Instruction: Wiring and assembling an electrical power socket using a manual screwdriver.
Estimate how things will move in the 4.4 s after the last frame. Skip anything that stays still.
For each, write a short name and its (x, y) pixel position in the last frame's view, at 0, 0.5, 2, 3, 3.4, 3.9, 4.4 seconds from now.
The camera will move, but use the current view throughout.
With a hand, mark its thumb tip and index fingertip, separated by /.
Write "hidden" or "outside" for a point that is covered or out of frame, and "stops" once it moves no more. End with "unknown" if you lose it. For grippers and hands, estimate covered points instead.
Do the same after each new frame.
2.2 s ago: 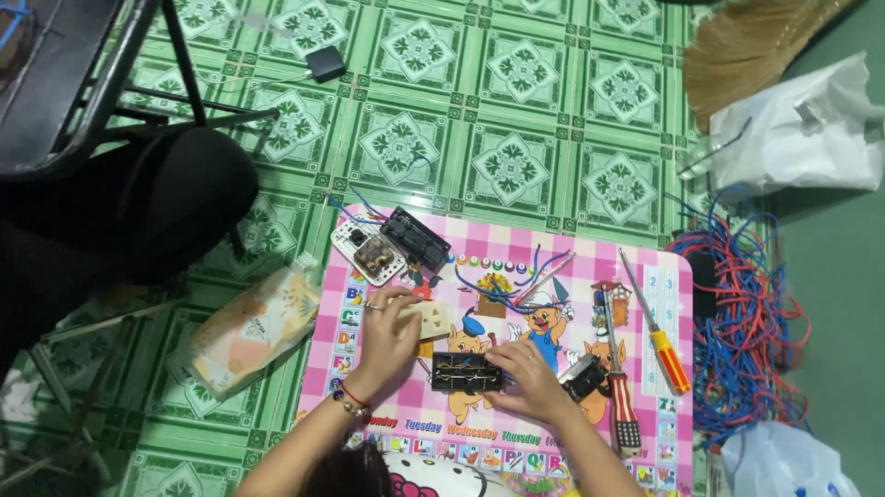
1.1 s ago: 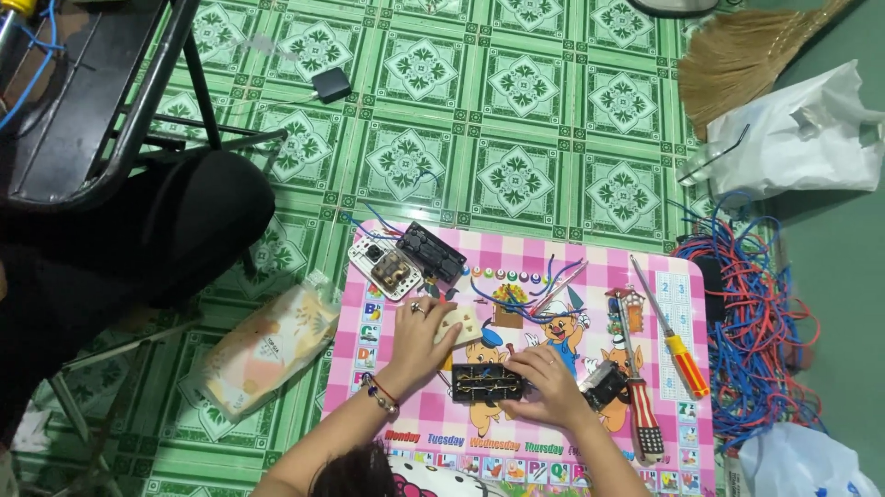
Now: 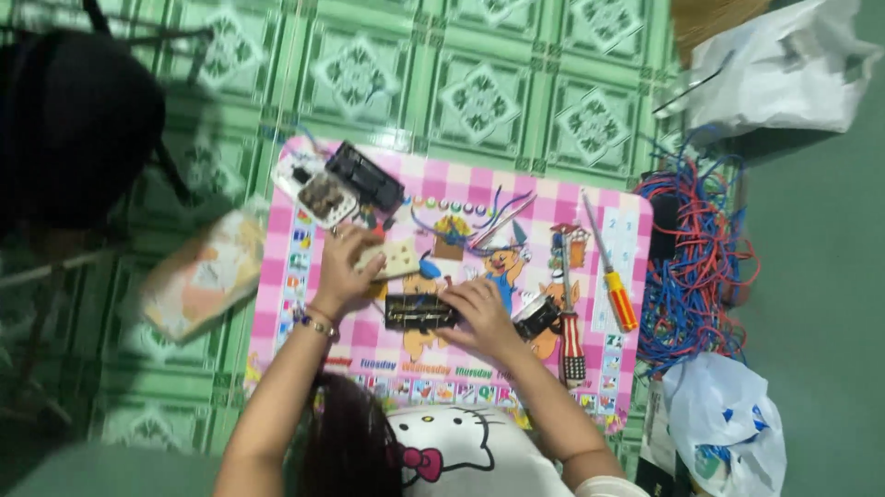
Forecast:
cream socket faceplate: (387, 261) (385, 265) (417, 309) (420, 308) (421, 309) (422, 307) (420, 295)
black socket base with brass contacts: (422, 312) (416, 314) (416, 289) (418, 288) hidden hidden hidden
left hand: (386, 256)/(382, 243) (388, 289)/(385, 245) (397, 341)/(392, 274) (398, 327)/(402, 287) (400, 328)/(401, 288) (401, 328)/(402, 286) (408, 234)/(411, 221)
right hand: (432, 333)/(437, 293) (439, 335)/(438, 294) (442, 333)/(442, 297) (445, 324)/(444, 306) (445, 324)/(447, 306) (442, 324)/(446, 304) (539, 293)/(547, 278)

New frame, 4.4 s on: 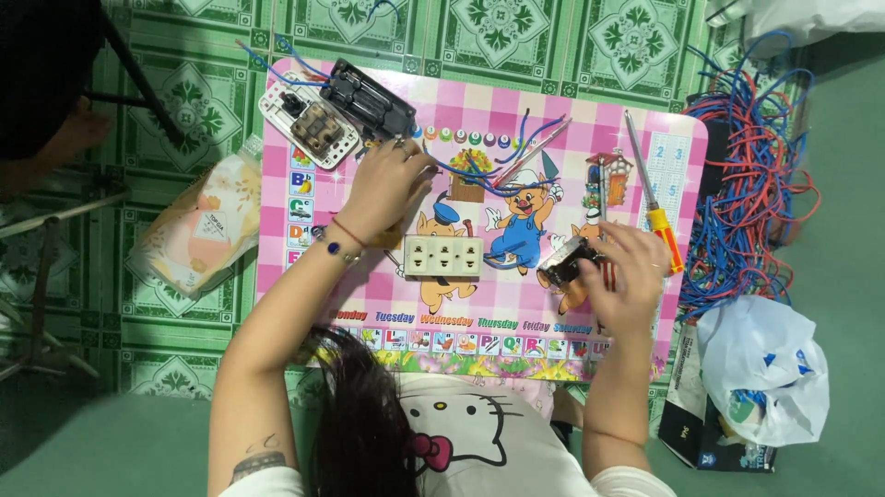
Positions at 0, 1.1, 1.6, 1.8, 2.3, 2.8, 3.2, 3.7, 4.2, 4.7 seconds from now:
stars-and-stripes screwdriver: (607, 265) (669, 245) (647, 309) (587, 307) (519, 280) (496, 277) (490, 283) (489, 285) (480, 288) (474, 288)
left hand: (429, 182)/(432, 167) (419, 211)/(423, 202) (428, 263)/(427, 261) (433, 267)/(430, 263) (433, 280)/(430, 257) stops
right hand: (578, 256)/(588, 240) (709, 307)/(746, 296) (797, 403)/(768, 297) (600, 346)/(734, 353) (536, 339)/(598, 306) (509, 324)/(544, 298) (492, 326)/(521, 311) (490, 316)/(528, 317) (468, 319)/(506, 314) (461, 331)/(507, 311)

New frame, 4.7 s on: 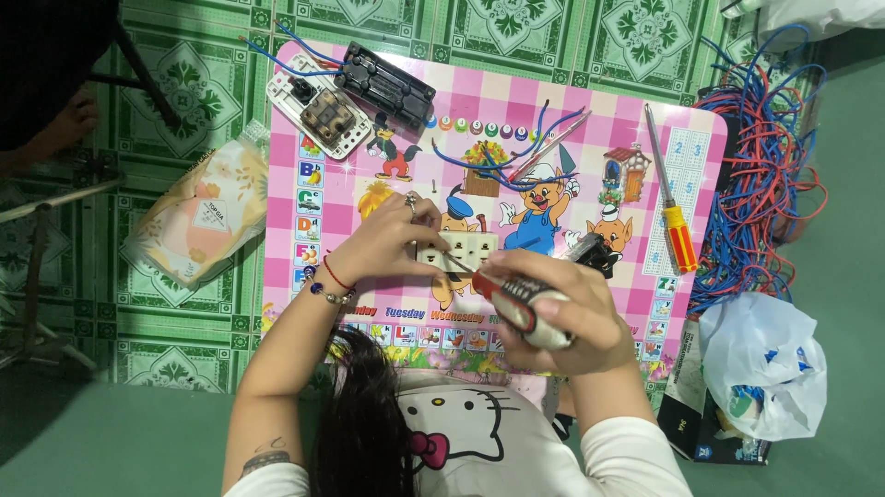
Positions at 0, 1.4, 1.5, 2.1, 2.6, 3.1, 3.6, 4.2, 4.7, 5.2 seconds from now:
stars-and-stripes screwdriver: (494, 286) (488, 274) (488, 278) (487, 272) (485, 277) (485, 281) (489, 266) (480, 278) (486, 279) (486, 269)
left hand: (444, 277)/(443, 251) (451, 260)/(457, 257) (452, 260)/(458, 258) (449, 258)/(457, 252) (451, 262)/(458, 256) (451, 261)/(455, 254) (448, 255)/(453, 251) (447, 265)/(455, 249) (450, 258)/(455, 248) (450, 256)/(453, 248)
right hand: (488, 330)/(542, 312) (471, 311)/(514, 311) (477, 318)/(517, 315) (479, 314)/(528, 306) (476, 318)/(509, 316) (482, 359)/(490, 319) (498, 343)/(489, 309) (465, 328)/(494, 304) (468, 340)/(505, 298) (486, 350)/(498, 291)

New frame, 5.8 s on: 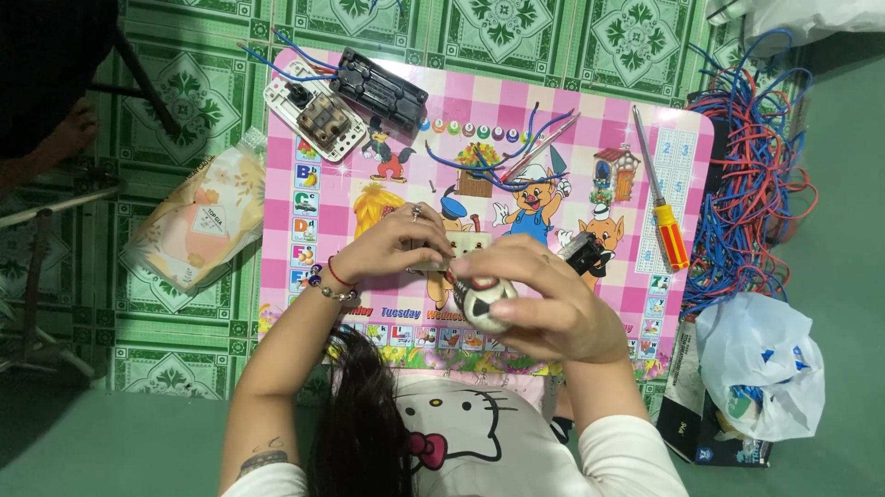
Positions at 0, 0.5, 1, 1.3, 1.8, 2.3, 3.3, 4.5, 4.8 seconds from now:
stars-and-stripes screwdriver: (469, 284) (478, 277) (482, 274) (474, 282) (592, 300) (637, 299) (582, 282) (540, 284) (530, 281)
left hand: (443, 264)/(448, 256) (437, 272)/(459, 235) (436, 271)/(459, 236) (437, 270)/(459, 235) (439, 257)/(454, 225) (429, 187)/(429, 187) (467, 258)/(465, 254) (469, 272)/(474, 243) (471, 271)/(474, 243)
right hand: (480, 337)/(486, 305) (472, 324)/(500, 308) (472, 321)/(515, 288) (489, 322)/(494, 293) (680, 357)/(726, 306) (731, 361)/(813, 307) (620, 308)/(694, 284) (556, 303)/(621, 270) (541, 303)/(598, 272)

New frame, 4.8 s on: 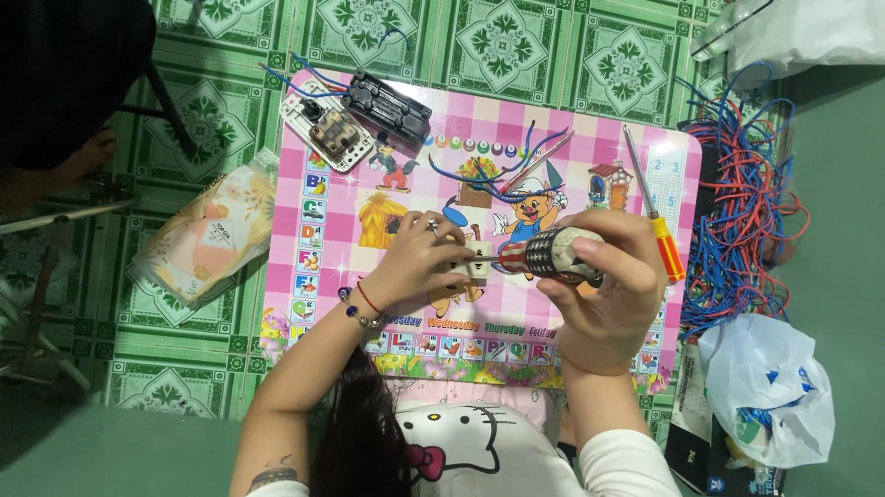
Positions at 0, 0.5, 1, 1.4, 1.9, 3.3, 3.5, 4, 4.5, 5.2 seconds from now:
stars-and-stripes screwdriver: (521, 257) (512, 261) (515, 261) (511, 266) (514, 263) (512, 267) (515, 263) (525, 271) (522, 272) (514, 274)
left hand: (469, 282)/(472, 255) (471, 280)/(468, 256) (472, 276)/(467, 255) (472, 274)/(467, 253) (473, 275)/(468, 252) (470, 273)/(468, 251) (461, 287)/(469, 251) outside/(389, 485) (55, 481)/(5, 397) (481, 268)/(482, 246)
right hand: (532, 277)/(581, 245) (514, 284)/(549, 248) (521, 288)/(553, 255) (514, 296)/(540, 270) (505, 289)/(549, 255) (503, 291)/(556, 259) (524, 291)/(566, 255) (523, 311)/(576, 260) (531, 290)/(581, 257) (524, 292)/(554, 249)

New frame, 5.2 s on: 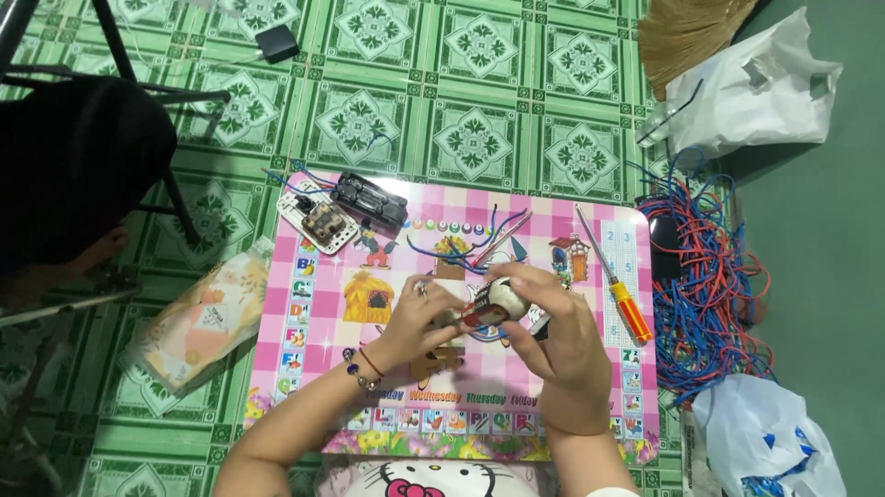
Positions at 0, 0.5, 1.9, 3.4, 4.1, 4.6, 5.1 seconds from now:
stars-and-stripes screwdriver: (483, 311) (486, 325) (476, 329) (470, 334) (474, 333) (471, 332) (480, 334)
left hand: (466, 328)/(466, 307) (460, 332)/(455, 325) (460, 331)/(465, 324) (454, 331)/(459, 326) (453, 330)/(459, 326) (460, 330)/(466, 316) (462, 329)/(464, 327)
right hand: (493, 328)/(511, 286) (495, 366)/(522, 321) (483, 371)/(518, 325) (483, 380)/(511, 340) (507, 370)/(520, 335) (492, 379)/(509, 340) (490, 388)/(519, 326)

